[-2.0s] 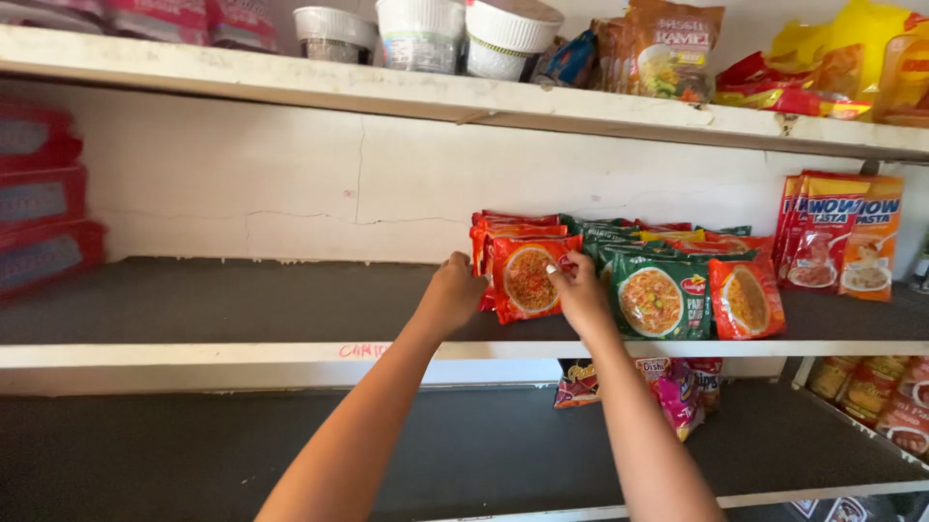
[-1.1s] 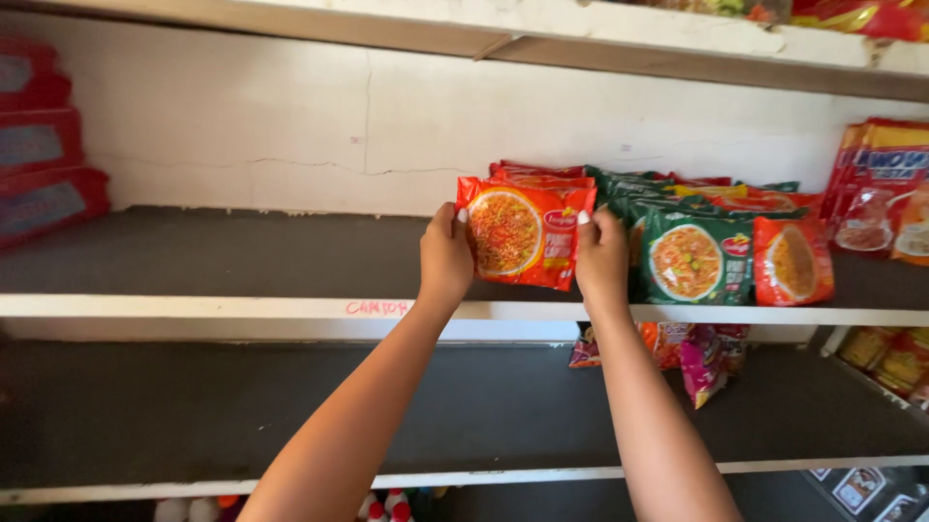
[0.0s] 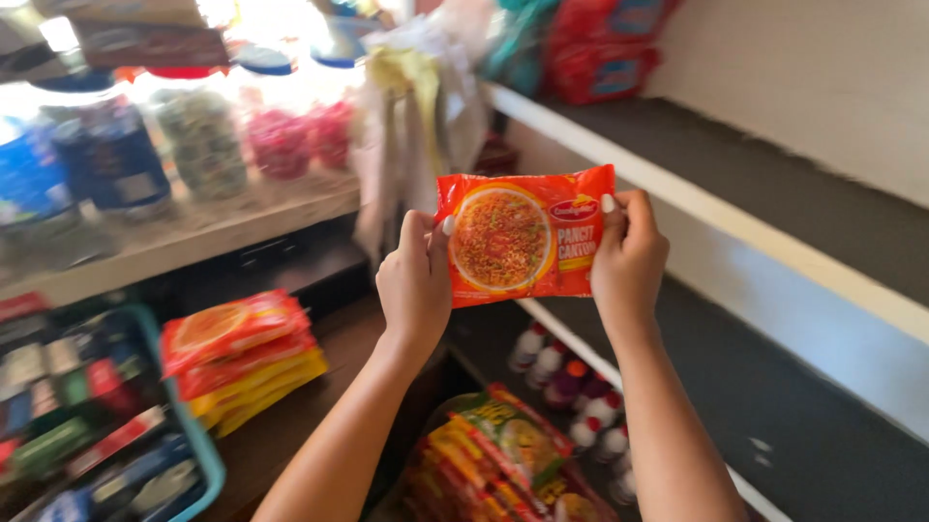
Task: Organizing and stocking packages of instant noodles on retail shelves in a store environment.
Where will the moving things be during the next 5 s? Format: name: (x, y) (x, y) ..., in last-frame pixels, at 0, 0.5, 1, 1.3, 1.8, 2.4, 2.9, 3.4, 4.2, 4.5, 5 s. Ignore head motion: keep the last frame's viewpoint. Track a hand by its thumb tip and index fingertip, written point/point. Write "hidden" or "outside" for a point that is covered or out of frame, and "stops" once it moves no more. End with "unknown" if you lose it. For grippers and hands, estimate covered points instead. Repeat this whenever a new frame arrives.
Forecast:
orange Pancit Canton noodle packet: (524, 236) (378, 272) (358, 299) (355, 311) (346, 309) (336, 314) stops
left hand: (443, 224)/(433, 229) (330, 278)/(326, 284) (349, 331)/(340, 321) (369, 331)/(322, 324) (387, 307)/(372, 295) (549, 317)/(539, 291) (823, 356)/(832, 308) outside outside outside outside
right hand: (610, 197)/(608, 210) (429, 231)/(433, 235) (403, 277)/(395, 279) (388, 298)/(379, 291) (395, 297)/(389, 289) (644, 306)/(639, 284) outside outside outside outside outside

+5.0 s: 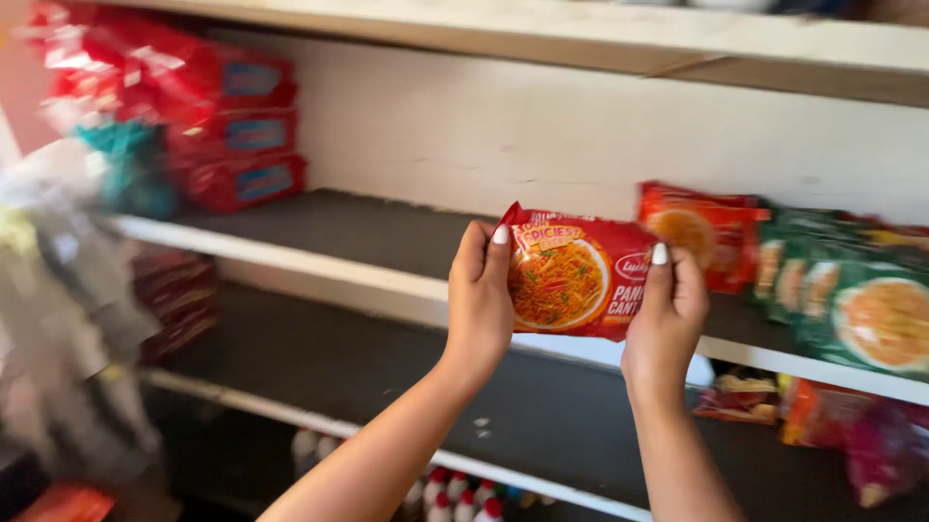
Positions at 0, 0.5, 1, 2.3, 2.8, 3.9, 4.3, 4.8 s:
dark red spicy noodle packet: (578, 276) (318, 323) (90, 382) (95, 513) (37, 495) stops
orange Pancit Canton noodle packet: (703, 235) (703, 235) (703, 235) (703, 235) (703, 235) (703, 235) (703, 235) (611, 230)
left hand: (500, 227)/(507, 255) (225, 304)/(244, 330) outside/(8, 425) outside (139, 476)/(109, 444) (469, 299)/(470, 258) (570, 230)/(566, 204) (577, 229)/(571, 231)
right hand: (664, 254)/(646, 251) (427, 275)/(422, 277) (195, 304)/(200, 307) (148, 461)/(146, 453) (170, 431)/(168, 424) (677, 258)/(681, 237) (662, 255)/(685, 230) (657, 256)/(668, 249)

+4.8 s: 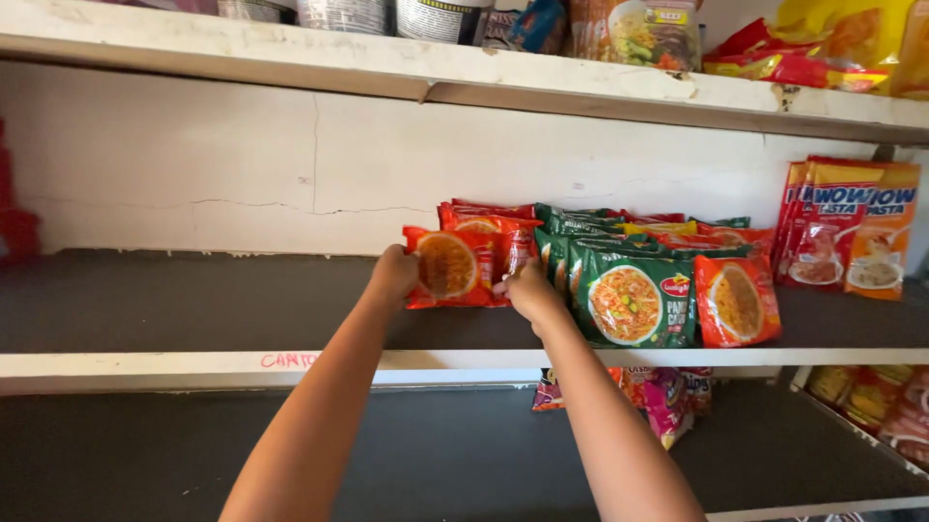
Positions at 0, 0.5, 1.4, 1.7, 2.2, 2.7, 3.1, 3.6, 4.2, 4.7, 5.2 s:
orange Pancit Canton noodle packet: (459, 267) (458, 269) (333, 325) outside outside outside outside outside outside stops
left hand: (425, 257)/(420, 259) (401, 255)/(406, 246) (201, 303)/(192, 292) outside unknown
right hand: (507, 275)/(515, 266) (513, 269)/(520, 274) (433, 271)/(441, 277) (181, 356)/(197, 355) outside outside outside outside outside (381, 440)/(355, 421) (557, 245)/(550, 212)

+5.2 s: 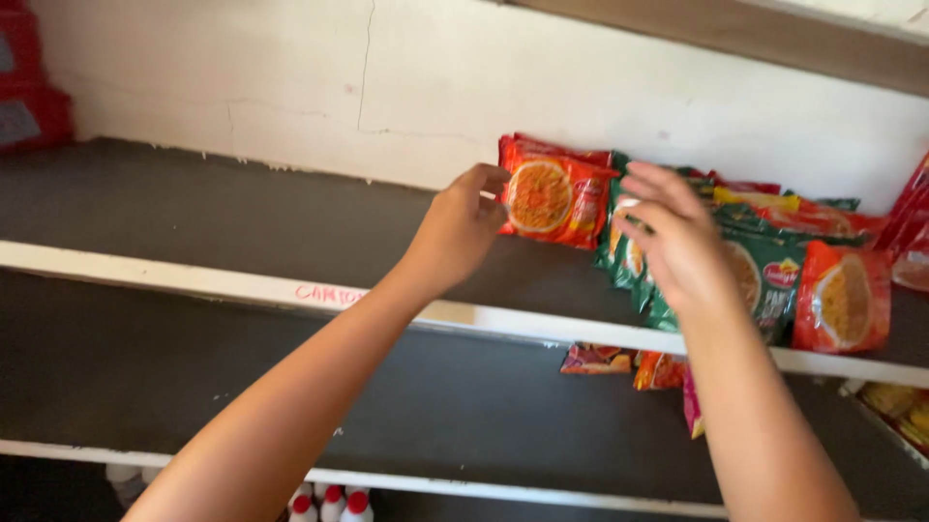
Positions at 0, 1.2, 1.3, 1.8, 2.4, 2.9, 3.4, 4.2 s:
orange Pancit Canton noodle packet: (555, 199) (536, 194) (536, 188) (426, 154) outside outside outside outside
left hand: (498, 208)/(506, 177) (477, 165)/(476, 171) (469, 165)/(468, 165) (300, 110)/(286, 101) outside outside outside outside
right hand: (638, 204)/(636, 168) (579, 197)/(576, 197) (580, 190)/(575, 191) (506, 149)/(506, 157) (185, 187)/(170, 165) outside outside outside

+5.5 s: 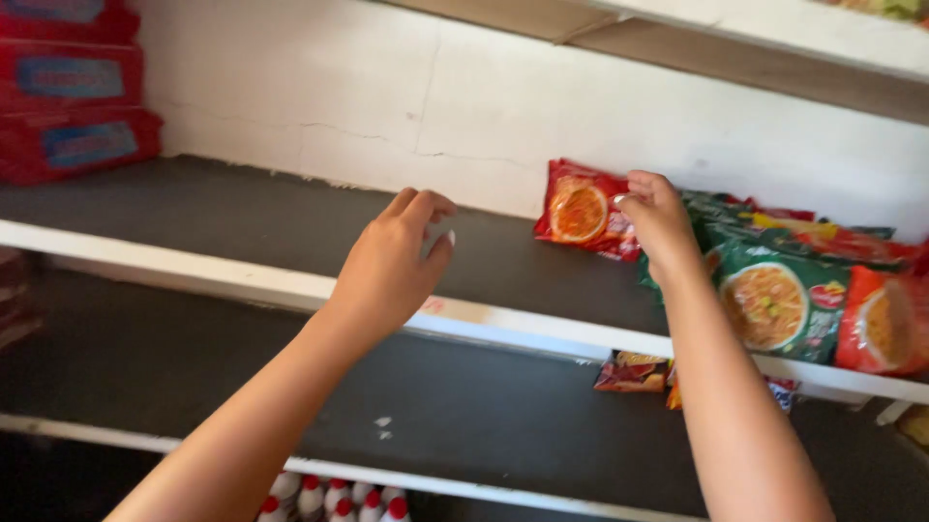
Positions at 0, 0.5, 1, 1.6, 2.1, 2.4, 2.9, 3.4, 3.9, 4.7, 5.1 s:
dark red spicy noodle packet: (589, 210) (589, 210) (589, 193) (597, 164) (600, 153) (572, 183) (179, 255) outside outside outside outside
left hand: (446, 241)/(445, 216) (516, 168)/(517, 155) (544, 172)/(540, 174) (551, 158)/(550, 135) (521, 198)/(541, 112) (467, 243)/(497, 130) (56, 349)/outside outside outside outside (10, 479)/outside
right hand: (623, 198)/(628, 177) (639, 197)/(647, 170) (621, 203)/(635, 175) (610, 188)/(652, 142) (617, 188)/(670, 120) (598, 222)/(642, 139) (303, 263)/(288, 163) outside outside (4, 440)/outside (97, 415)/(65, 374)

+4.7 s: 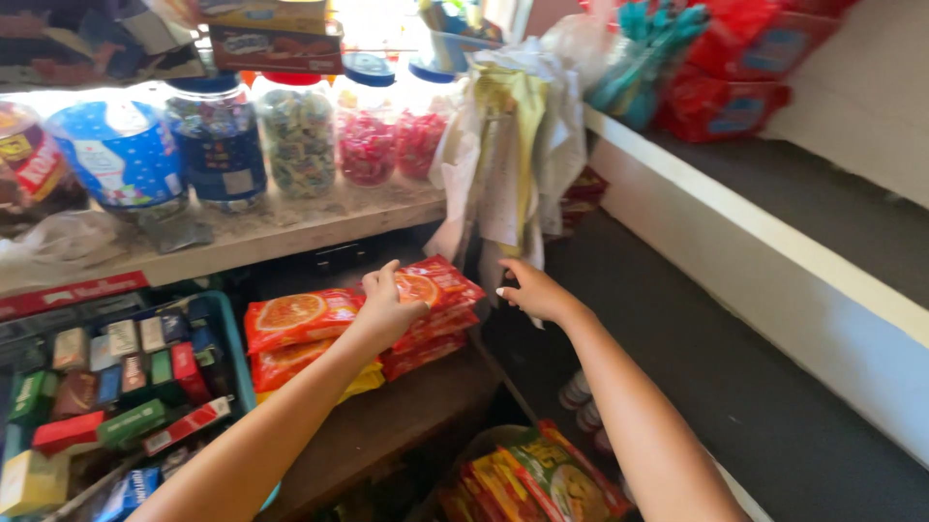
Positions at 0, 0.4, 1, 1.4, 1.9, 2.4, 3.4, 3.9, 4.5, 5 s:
dark red spicy noodle packet: (431, 287) (406, 289) stops
dark red spicy noodle packet: outside outside outside outside outside outside outside (894, 334) (322, 252) (322, 278)
left hand: (426, 306)/(392, 260) (549, 340)/(525, 276) outside outside outside outside outside (759, 303)/(746, 265) (261, 276)/(265, 241) (293, 284)/(286, 268)
right hand: (501, 291)/(499, 261) (608, 332)/(602, 288) outside outside outside outside outside outside (397, 255)/(385, 239) (366, 279)/(361, 262)

